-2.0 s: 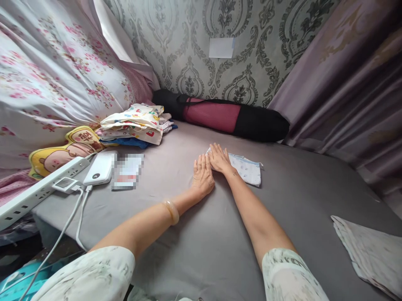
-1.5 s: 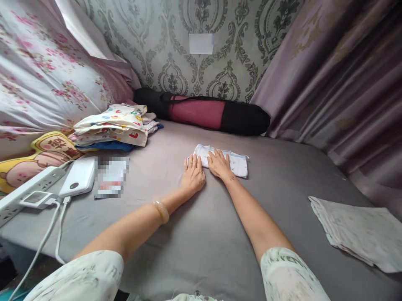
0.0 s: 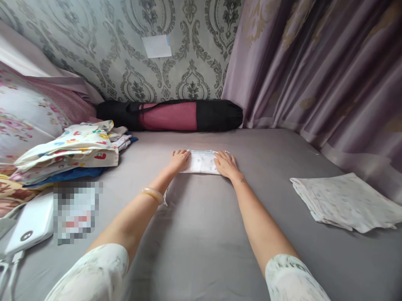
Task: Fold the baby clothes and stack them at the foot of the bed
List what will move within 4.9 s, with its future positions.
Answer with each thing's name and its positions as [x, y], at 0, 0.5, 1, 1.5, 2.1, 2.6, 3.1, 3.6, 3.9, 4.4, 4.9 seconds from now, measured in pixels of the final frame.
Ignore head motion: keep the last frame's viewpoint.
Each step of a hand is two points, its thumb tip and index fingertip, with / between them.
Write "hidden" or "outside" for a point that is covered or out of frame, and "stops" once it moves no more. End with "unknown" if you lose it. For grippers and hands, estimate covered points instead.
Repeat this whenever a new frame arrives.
white baby top with blue trim and tie string: [203, 162] [199, 162] [201, 161] [201, 168] [203, 153] [201, 179] stops
left hand: [188, 157]/[192, 154] [183, 154]/[185, 152] [184, 150]/[183, 149] [173, 162]/[169, 160] [172, 154]/[172, 150] [169, 194]/[176, 190] [176, 187]/[185, 179] [196, 182]/[197, 171] [197, 182]/[197, 172] [199, 181]/[200, 171] [196, 182]/[196, 172]
right hand: [216, 159]/[214, 153] [221, 156]/[217, 152] [223, 156]/[219, 150] [230, 164]/[227, 159] [232, 159]/[225, 155] [235, 188]/[221, 187] [223, 186]/[212, 177] [200, 184]/[196, 172] [200, 183]/[197, 172] [201, 182]/[200, 171] [205, 182]/[206, 171]

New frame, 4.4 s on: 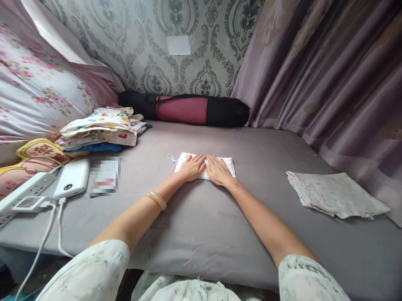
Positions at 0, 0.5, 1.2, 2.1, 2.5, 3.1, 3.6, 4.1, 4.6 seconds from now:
left hand: [205, 165]/[206, 158] [203, 166]/[203, 158] [196, 164]/[195, 157] [186, 164]/[187, 156] [186, 165]/[188, 158] [186, 165]/[187, 158] [185, 165]/[186, 157] [181, 161]/[183, 156] [177, 159]/[178, 154]
right hand: [207, 166]/[207, 158] [210, 166]/[211, 158] [216, 166]/[217, 159] [220, 166]/[223, 159] unknown

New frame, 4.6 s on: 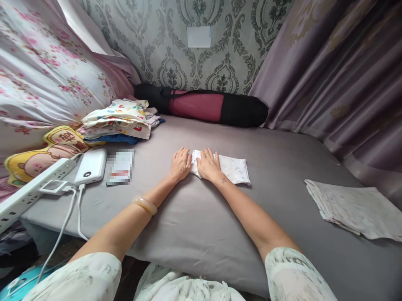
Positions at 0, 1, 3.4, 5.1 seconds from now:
white baby top with blue trim and tie string: [215, 166] [215, 166] [246, 167] [337, 204]
left hand: [190, 156]/[191, 151] [186, 152]/[188, 150] [242, 160]/[231, 162] [333, 201]/[318, 185]
right hand: [198, 159]/[201, 151] [189, 158]/[192, 152] [285, 173]/[282, 171] unknown

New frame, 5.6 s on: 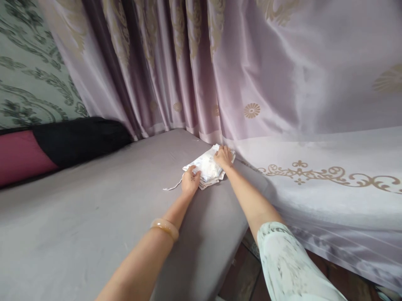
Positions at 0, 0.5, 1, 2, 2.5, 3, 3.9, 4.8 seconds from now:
white baby top with blue trim and tie string: [208, 166] [206, 166] [184, 181] stops
left hand: [199, 172]/[197, 168] [201, 174]/[195, 166] [160, 180]/[157, 172] [40, 270]/[56, 256] unknown
right hand: [218, 152]/[219, 149] [215, 152]/[217, 150] [192, 166]/[193, 160] [166, 188]/[170, 191] unknown

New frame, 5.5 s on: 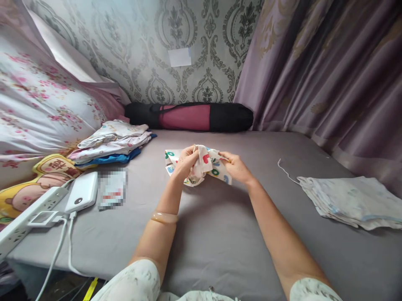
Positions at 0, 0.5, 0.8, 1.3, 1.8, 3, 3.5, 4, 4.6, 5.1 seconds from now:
cream baby shirt with colorful letters: [201, 166] [215, 170] [216, 172] [216, 167] [220, 166] [220, 152] [205, 116] [205, 106] [214, 119] [220, 104]
left hand: [203, 148]/[202, 156] [211, 156]/[212, 155] [214, 157]/[215, 161] [199, 149]/[203, 161] [207, 167]/[204, 167] [179, 112]/[176, 110] [176, 53]/[176, 51] unknown
right hand: [217, 159]/[212, 157] [237, 158]/[232, 159] [234, 161]/[229, 157] [231, 152]/[231, 156] [235, 151]/[236, 155] [251, 111]/[251, 111] [250, 64]/[253, 70] [250, 66]/[250, 76] [252, 76]/[249, 78] [272, 44]/[264, 51]

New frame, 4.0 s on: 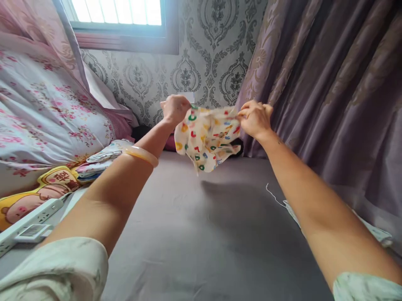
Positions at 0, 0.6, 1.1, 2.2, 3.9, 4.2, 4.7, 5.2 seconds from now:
cream baby shirt with colorful letters: [206, 137] [212, 146] [219, 140] [205, 223] [205, 207] stops
right hand: [237, 114]/[237, 120] [239, 120]/[237, 120] [249, 106]/[245, 108] [226, 164]/[225, 166] [216, 166]/[217, 167] [217, 166]/[218, 166] [232, 170]/[234, 174] [235, 171]/[239, 171]

